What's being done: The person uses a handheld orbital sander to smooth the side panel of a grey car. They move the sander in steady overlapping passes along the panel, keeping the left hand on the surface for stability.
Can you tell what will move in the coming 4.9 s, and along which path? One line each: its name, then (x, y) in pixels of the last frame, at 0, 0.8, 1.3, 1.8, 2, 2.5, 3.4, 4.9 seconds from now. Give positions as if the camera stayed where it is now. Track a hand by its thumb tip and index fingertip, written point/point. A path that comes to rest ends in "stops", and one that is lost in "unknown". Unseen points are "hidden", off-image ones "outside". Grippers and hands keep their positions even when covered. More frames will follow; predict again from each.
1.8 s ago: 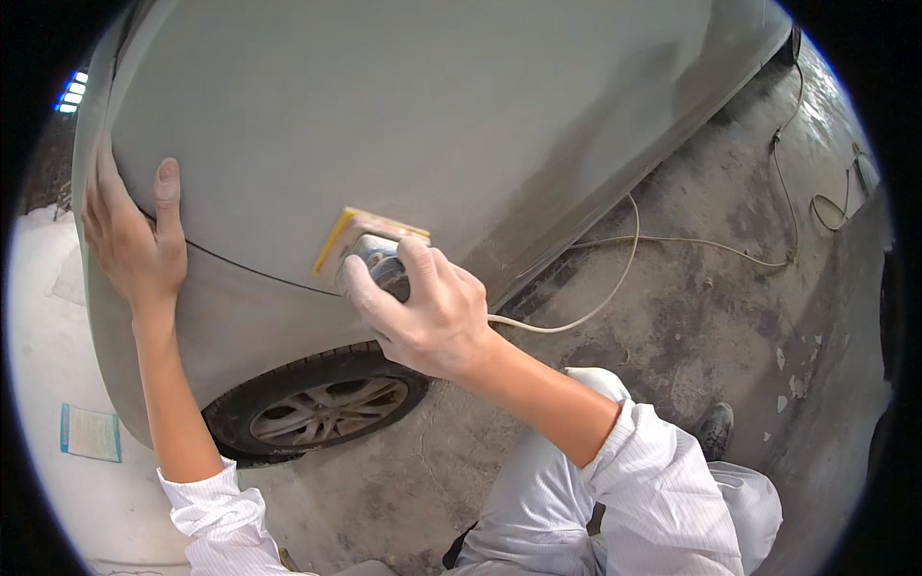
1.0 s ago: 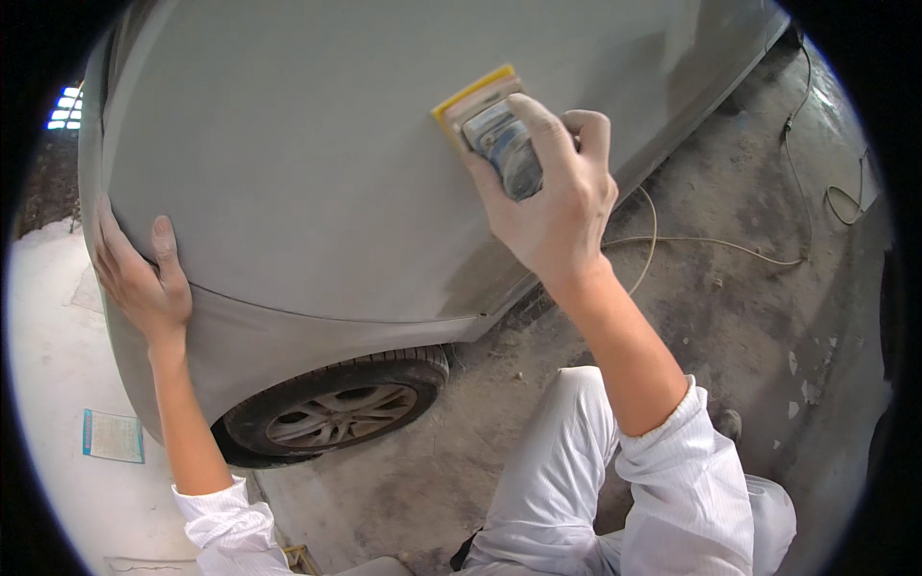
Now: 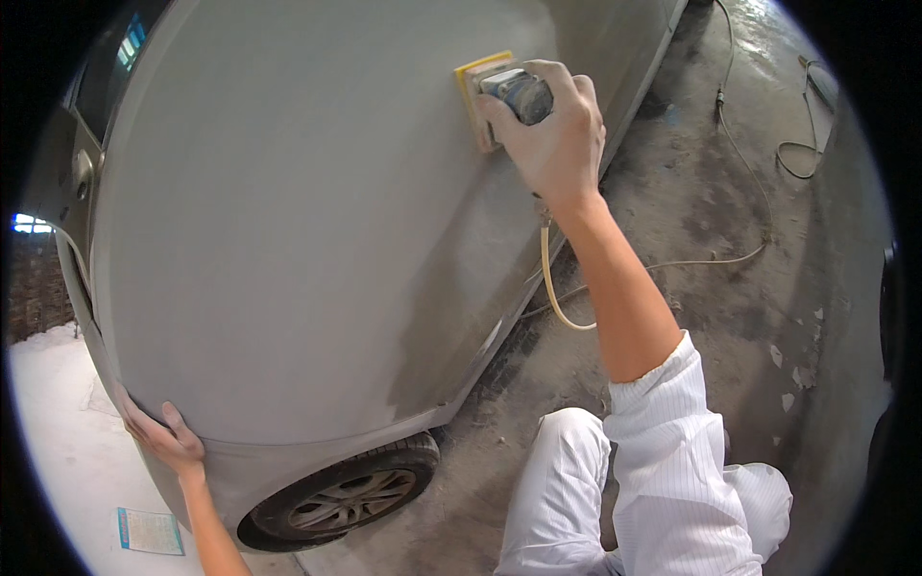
orbital sander with yellow pad: (503, 98) (516, 79) (390, 189) (310, 362) (289, 394) (369, 201) (254, 357) (536, 60)
left hand: (162, 403)/(120, 386) (162, 407)/(122, 390) (164, 394)/(120, 380) (167, 390)/(121, 377) (168, 390)/(121, 376) (172, 387)/(121, 373) (168, 390)/(122, 377) (161, 401)/(122, 389)
right hand: (486, 104)/(527, 70) (504, 80)/(541, 58) (386, 217)/(416, 161) (325, 388)/(303, 359) (301, 420)/(271, 405) (355, 218)/(369, 152) (272, 394)/(246, 371) (519, 55)/(558, 43)

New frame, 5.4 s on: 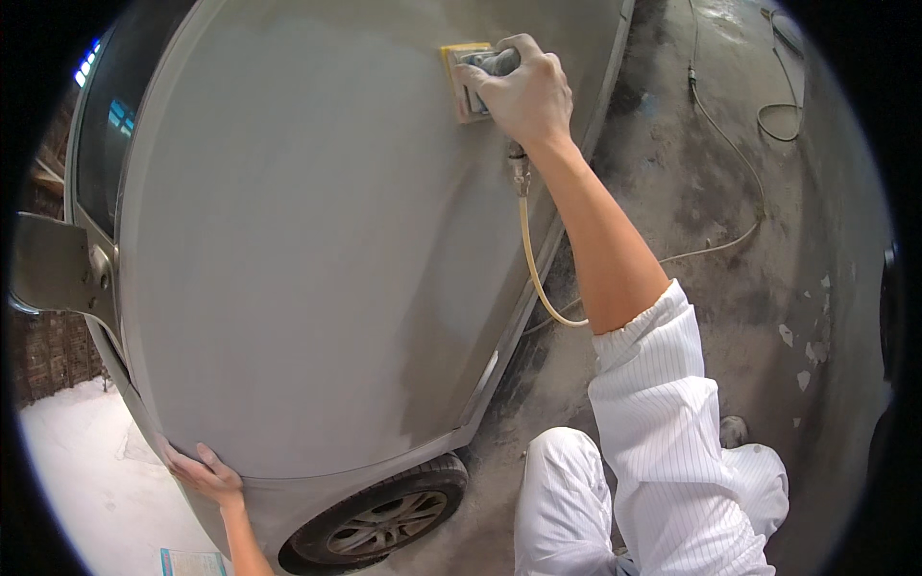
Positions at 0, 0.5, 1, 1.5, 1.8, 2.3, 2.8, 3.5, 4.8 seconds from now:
orbital sander with yellow pad: (477, 76) (361, 212) (382, 257) (498, 146) (465, 200) (405, 311) (376, 395) (373, 409) (512, 129)
right hand: (460, 72)/(501, 49) (362, 241)/(378, 191) (386, 288)/(397, 244) (478, 143)/(517, 115) (446, 206)/(480, 168) (398, 326)/(411, 282) (383, 412)/(372, 384) (389, 425)/(366, 409) (491, 123)/(532, 98)

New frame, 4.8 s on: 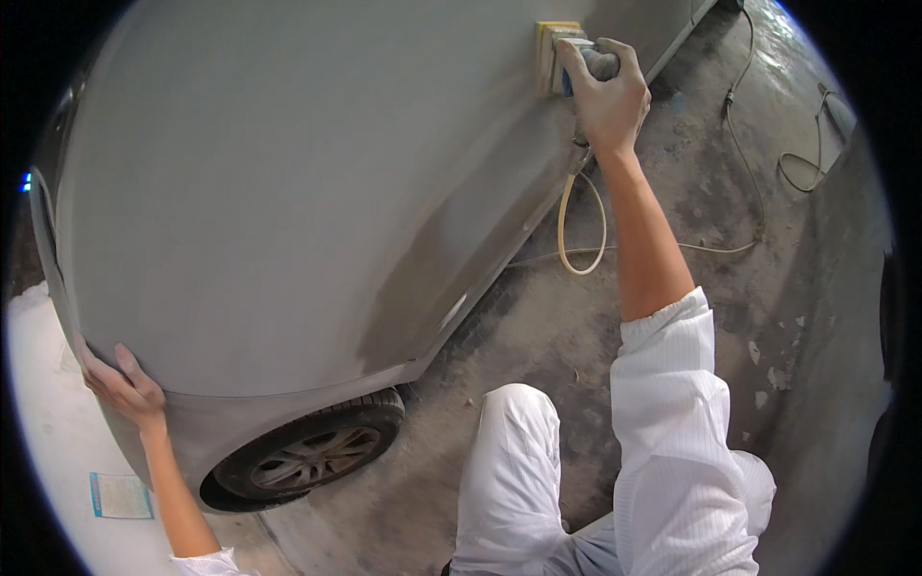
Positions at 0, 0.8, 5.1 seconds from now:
orbital sander with yellow pad: (572, 60) (415, 255) (472, 268)
right hand: (557, 45)/(601, 42) (402, 267)/(426, 224) (465, 287)/(487, 250)

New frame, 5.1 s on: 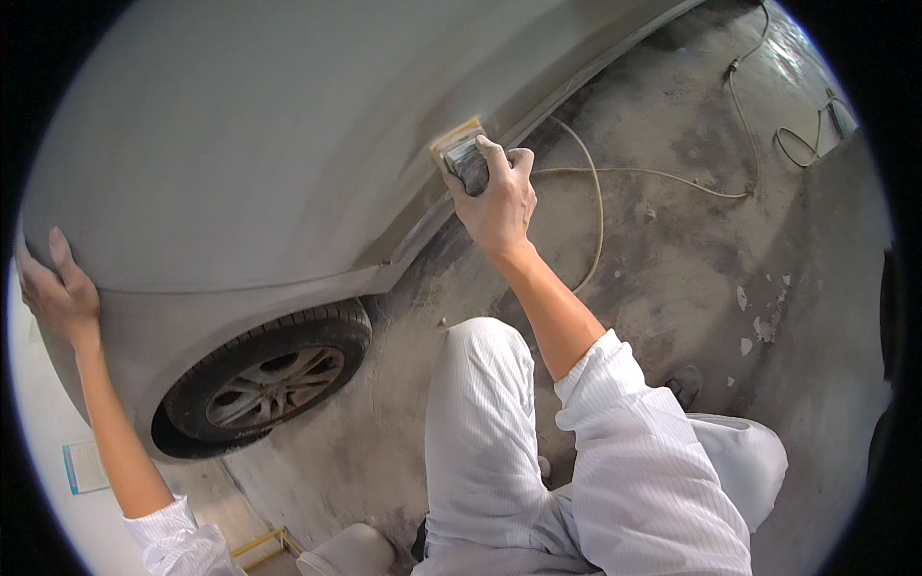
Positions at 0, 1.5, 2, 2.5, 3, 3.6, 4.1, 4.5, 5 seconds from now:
orbital sander with yellow pad: (464, 157) (567, 62) (503, 116) (419, 197) (425, 165) (471, 102) (545, 31) outside (531, 42)
right hand: (453, 178)/(483, 138) (552, 66)/(584, 56) (487, 129)/(525, 106) (410, 221)/(437, 179) (410, 177)/(450, 151) (453, 98)/(495, 94) (539, 17)/(562, 34) outside/(598, 4) (522, 30)/(547, 45)

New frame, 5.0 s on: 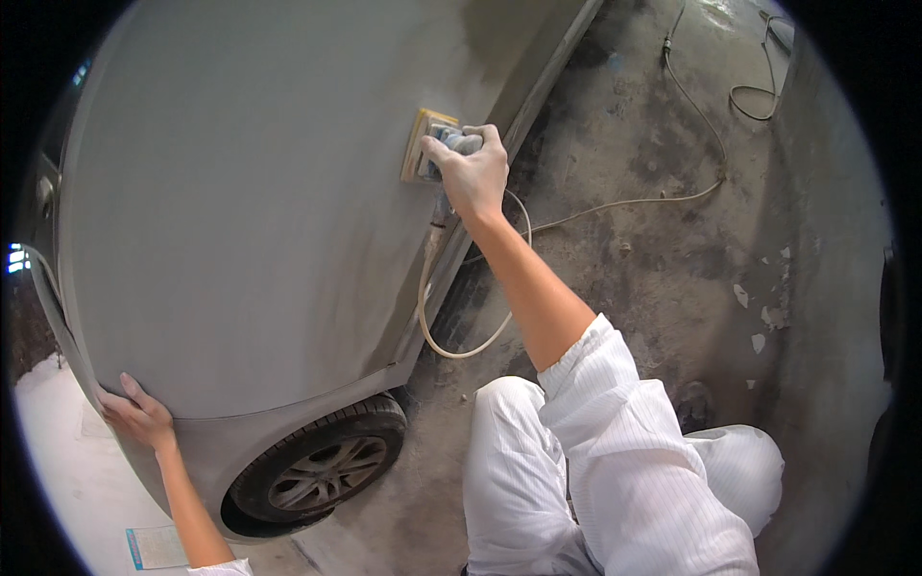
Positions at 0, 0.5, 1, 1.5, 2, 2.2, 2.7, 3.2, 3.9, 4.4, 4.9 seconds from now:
orbital sander with yellow pad: (439, 147) (410, 227) (382, 311) (377, 320) (420, 199) (443, 142) (480, 75) (413, 215) (476, 51) (410, 124) (425, 88)
left hand: (122, 376)/(92, 379) (121, 370)/(91, 374) (118, 365)/(89, 369) (118, 368)/(90, 368) (119, 375)/(90, 373) (119, 379)/(90, 377) (118, 385)/(90, 384) (120, 379)/(91, 380) (119, 394)/(91, 392) stops
right hand: (425, 142)/(457, 140) (394, 230)/(431, 214) (365, 324)/(400, 296) (365, 331)/(395, 305) (409, 197)/(444, 187) (433, 133)/(468, 131) (472, 62)/(503, 66) (400, 224)/(436, 201) (461, 45)/(501, 42) (405, 151)/(437, 107) (415, 108)/(449, 75)

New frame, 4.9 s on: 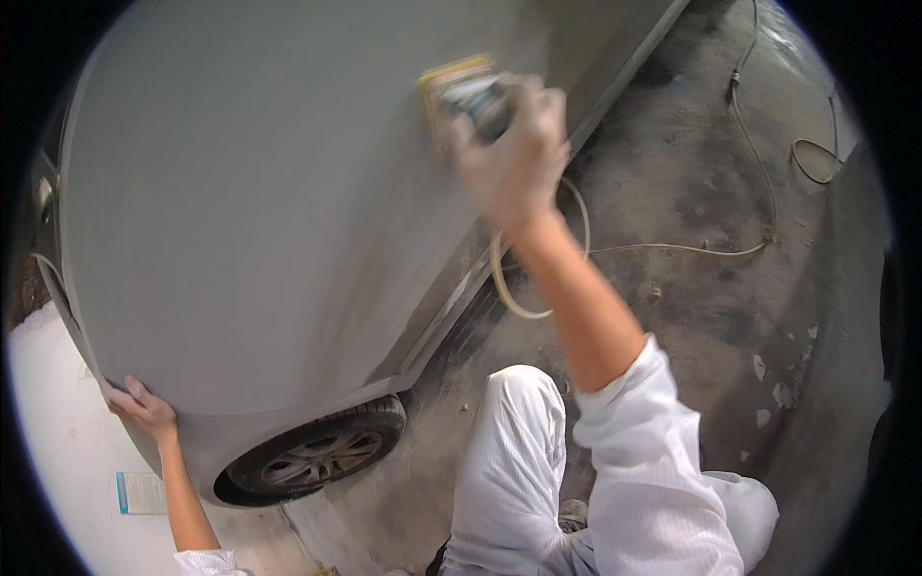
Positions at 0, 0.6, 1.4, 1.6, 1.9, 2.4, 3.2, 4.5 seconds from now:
orbital sander with yellow pad: (467, 102) (371, 272) (401, 255) (340, 354) (312, 382) (349, 209) (348, 287) (453, 27)
right hand: (453, 123)/(497, 91) (376, 295)/(380, 251) (393, 269)/(404, 236) (359, 369)/(335, 355) (326, 403)/(301, 398) (351, 235)/(362, 192) (349, 310)/(353, 269) (439, 51)/(484, 13)

